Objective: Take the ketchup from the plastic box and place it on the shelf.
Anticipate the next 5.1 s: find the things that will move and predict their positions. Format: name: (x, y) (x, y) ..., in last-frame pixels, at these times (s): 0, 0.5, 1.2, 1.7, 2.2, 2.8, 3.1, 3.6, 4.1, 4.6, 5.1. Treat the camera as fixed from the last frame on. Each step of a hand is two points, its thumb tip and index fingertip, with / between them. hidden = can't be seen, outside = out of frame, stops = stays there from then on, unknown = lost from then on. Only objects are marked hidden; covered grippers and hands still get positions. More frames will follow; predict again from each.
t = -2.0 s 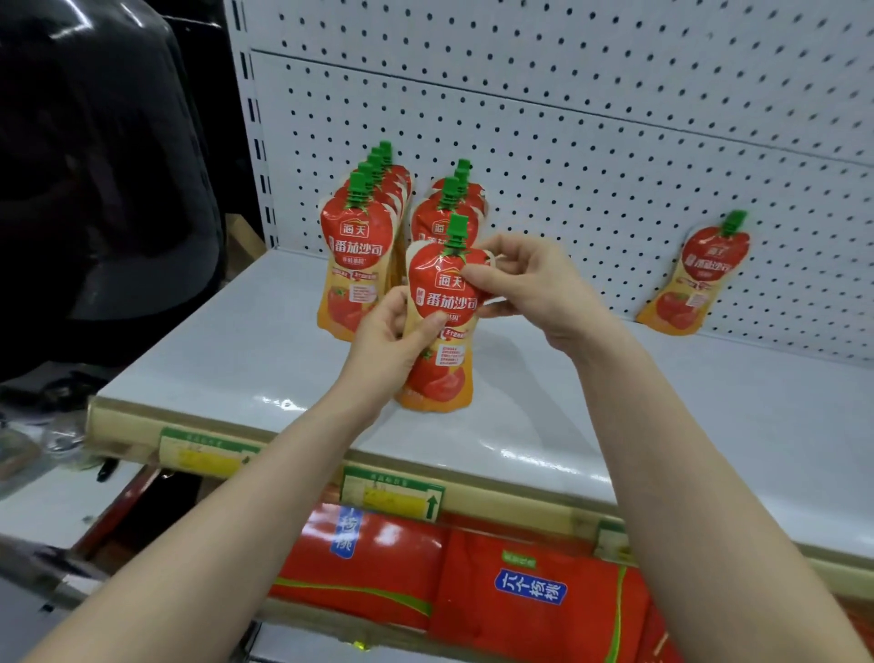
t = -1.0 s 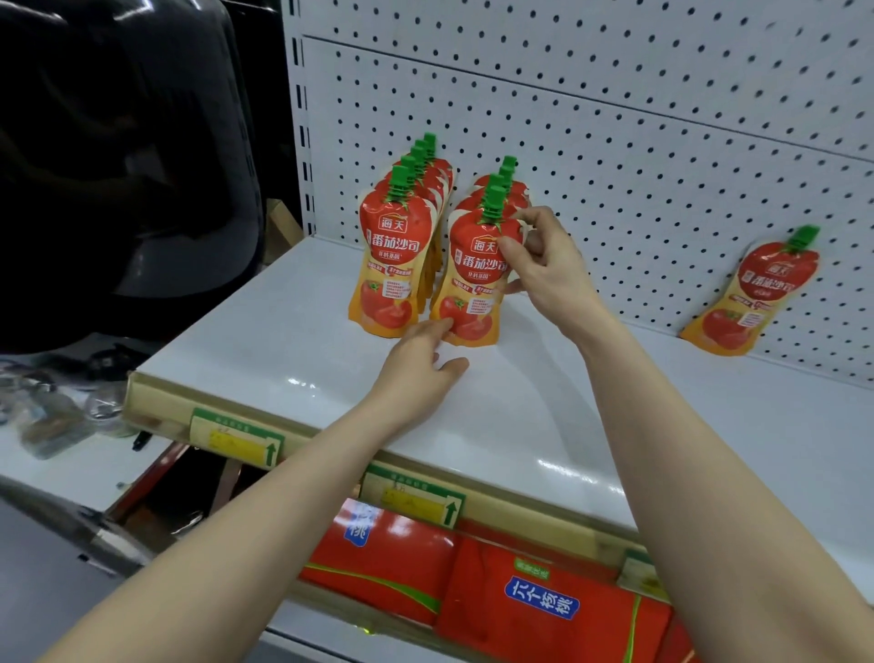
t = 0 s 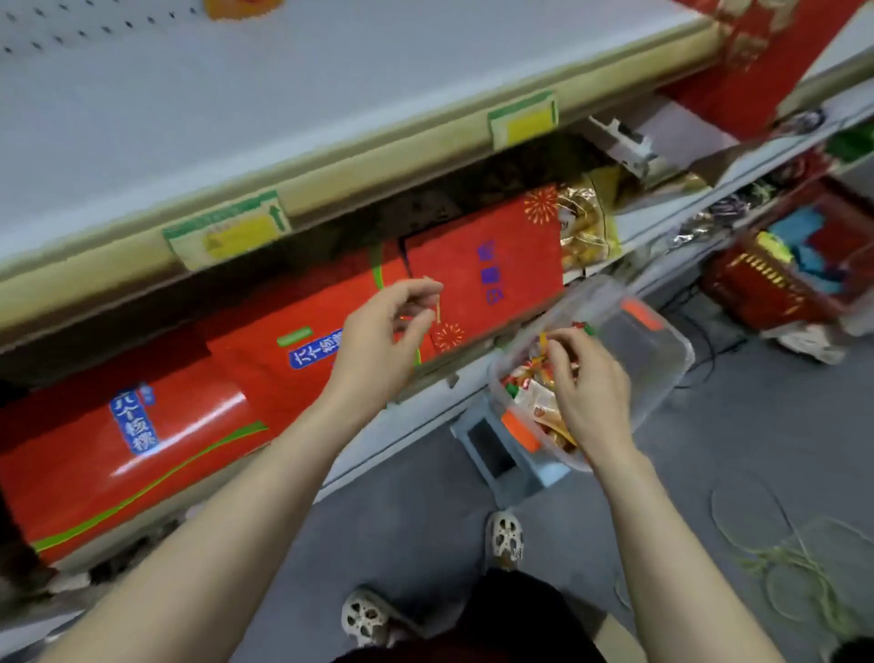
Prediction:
red ketchup pouch with green cap: hidden (599, 366) (607, 357) (611, 344) (593, 344) (629, 331) (570, 343) (259, 278) outside outside outside
red ketchup pouch with green cap: hidden (578, 395) (561, 413) (574, 371) (568, 381) (556, 371) (489, 363) (165, 305) outside outside outside
left hand: (425, 317)/(442, 291) (566, 385)/(565, 365) (551, 428)/(557, 405) (565, 384)/(562, 367) (576, 379)/(564, 373) (560, 367)/(554, 355) (493, 359)/(486, 358) (111, 320)/(114, 296) outside outside outside
right hand: (556, 344)/(547, 342) (626, 382)/(623, 375) (615, 349)/(618, 341) (605, 343)/(603, 341) (586, 348)/(594, 348) (619, 335)/(623, 328) (559, 331)/(561, 326) (298, 225)/(286, 224) outside outside outside

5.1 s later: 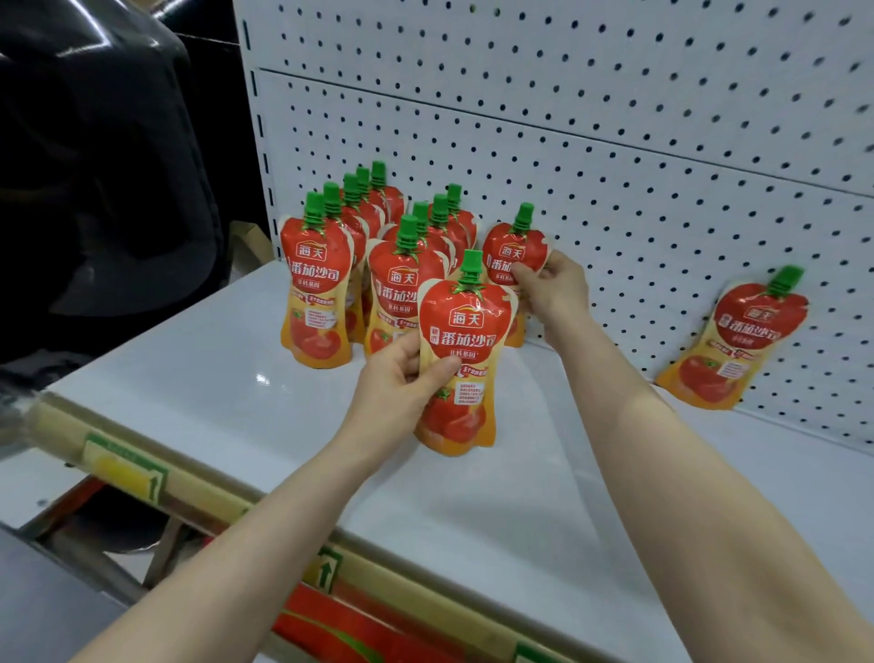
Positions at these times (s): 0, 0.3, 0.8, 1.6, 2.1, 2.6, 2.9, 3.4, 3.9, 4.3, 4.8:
red ketchup pouch with green cap: (462, 362) (476, 366) (552, 330) (504, 292) stops
left hand: (457, 359)/(458, 332) (472, 362)/(474, 337) (509, 394)/(497, 358) (505, 370)/(479, 322) (507, 397)/(514, 370) outside outside outside outside outside outside
right hand: (510, 264)/(518, 260) (551, 258)/(543, 275) (570, 308)/(574, 301) (520, 271)/(524, 265) (593, 385)/(587, 372) outside outside outside outside outside outside

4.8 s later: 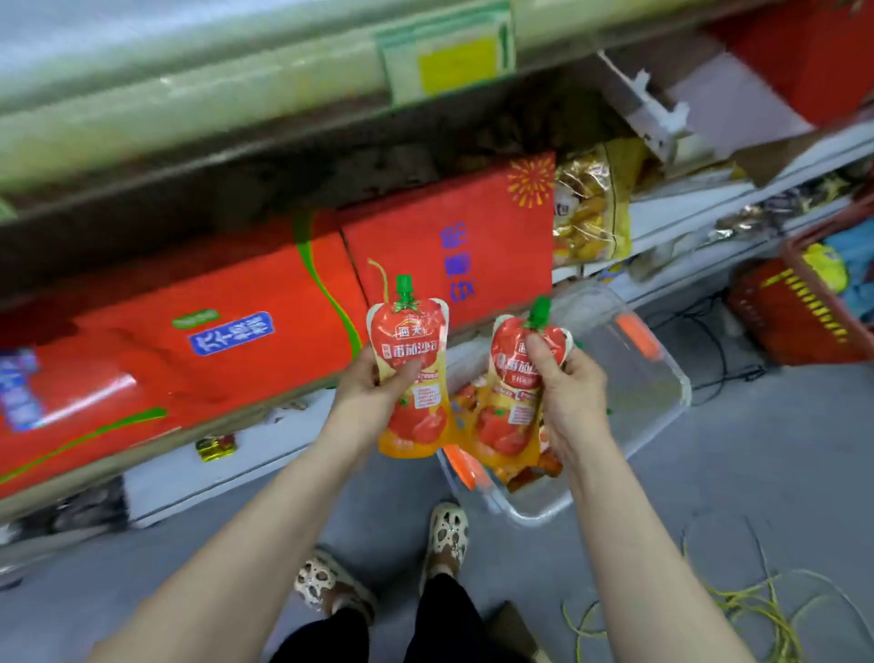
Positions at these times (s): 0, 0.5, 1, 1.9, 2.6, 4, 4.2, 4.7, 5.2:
red ketchup pouch with green cap: (519, 387) outside hidden outside hidden hidden hidden hidden hidden
red ketchup pouch with green cap: (411, 376) outside hidden outside outside outside outside hidden hidden
left hand: (417, 361)/(411, 345) outside unknown
right hand: (527, 341)/(525, 343) outside unknown

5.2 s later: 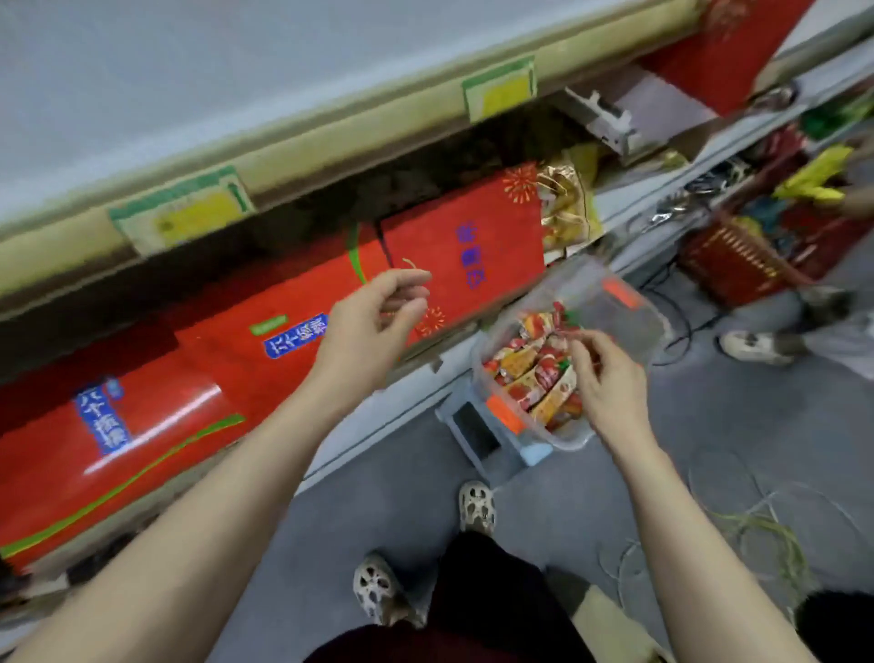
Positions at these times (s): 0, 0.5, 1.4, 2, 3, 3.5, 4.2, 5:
red ketchup pouch with green cap: (556, 395) (556, 395) (572, 369) (514, 340) outside outside outside outside
red ketchup pouch with green cap: (537, 379) (537, 379) (535, 355) (421, 346) outside outside outside outside
left hand: (420, 306)/(433, 280) (532, 372)/(529, 355) (544, 360)/(532, 343) (428, 338)/(422, 322) outside outside outside (24, 20)/outside
right hand: (576, 347)/(568, 341) (571, 369)/(573, 378) (581, 342)/(575, 346) (509, 299)/(504, 295) outside outside outside outside

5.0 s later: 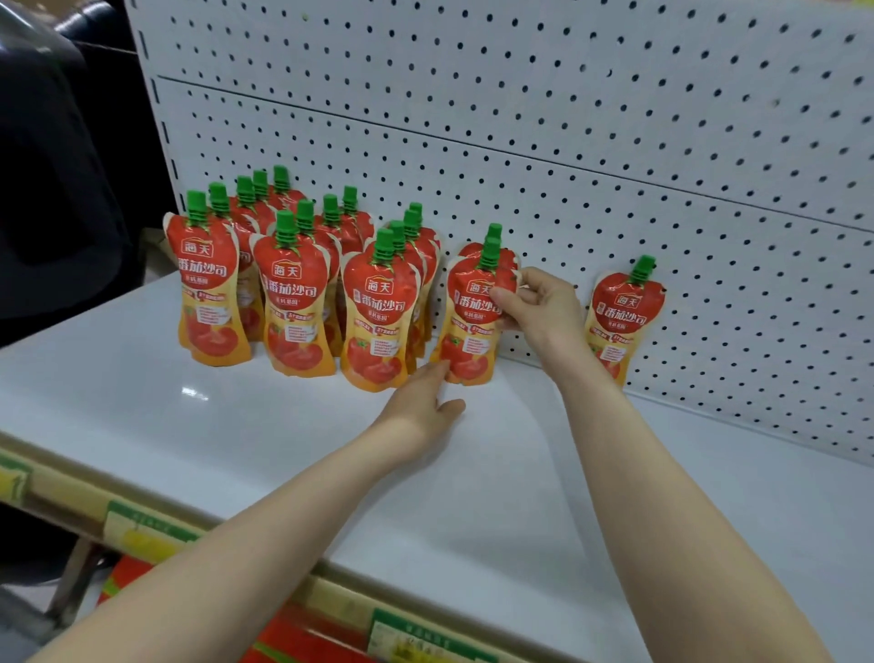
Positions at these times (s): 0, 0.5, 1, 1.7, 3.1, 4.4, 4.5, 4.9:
left hand: (463, 396)/(449, 354) (461, 392)/(445, 346) (452, 404)/(459, 370) outside outside outside outside outside
right hand: (494, 291)/(496, 288) (489, 283)/(491, 281) (523, 346)/(534, 324) outside outside outside outside outside

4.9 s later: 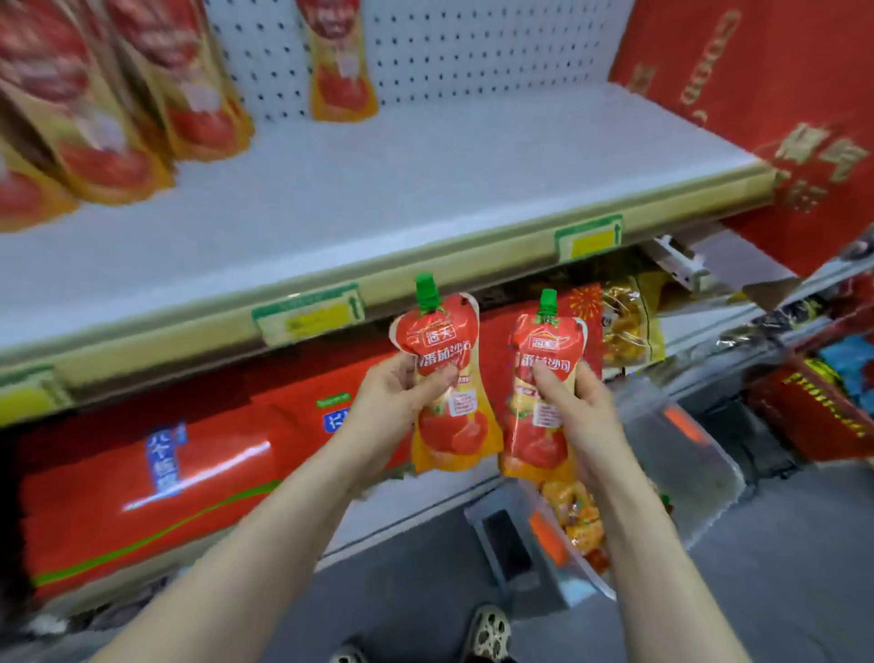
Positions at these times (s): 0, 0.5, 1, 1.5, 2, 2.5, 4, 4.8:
red ketchup pouch with green cap: (542, 394) (300, 182) (188, 77) (177, 80) outside outside outside hidden
red ketchup pouch with green cap: (445, 380) (40, 234) outside outside (81, 125) (144, 59) (138, 67) hidden
left hand: (453, 374)/(456, 367) (4, 154)/(39, 154) outside outside (57, 53)/(67, 53) (163, 176)/(159, 147) (197, 164)/(192, 127) (583, 471)/(589, 450)
right hand: (531, 364)/(531, 356) (241, 115)/(247, 104) (157, 34)/(166, 27) (147, 36)/(154, 29) outside outside (302, 95)/(296, 68) (642, 508)/(646, 496)

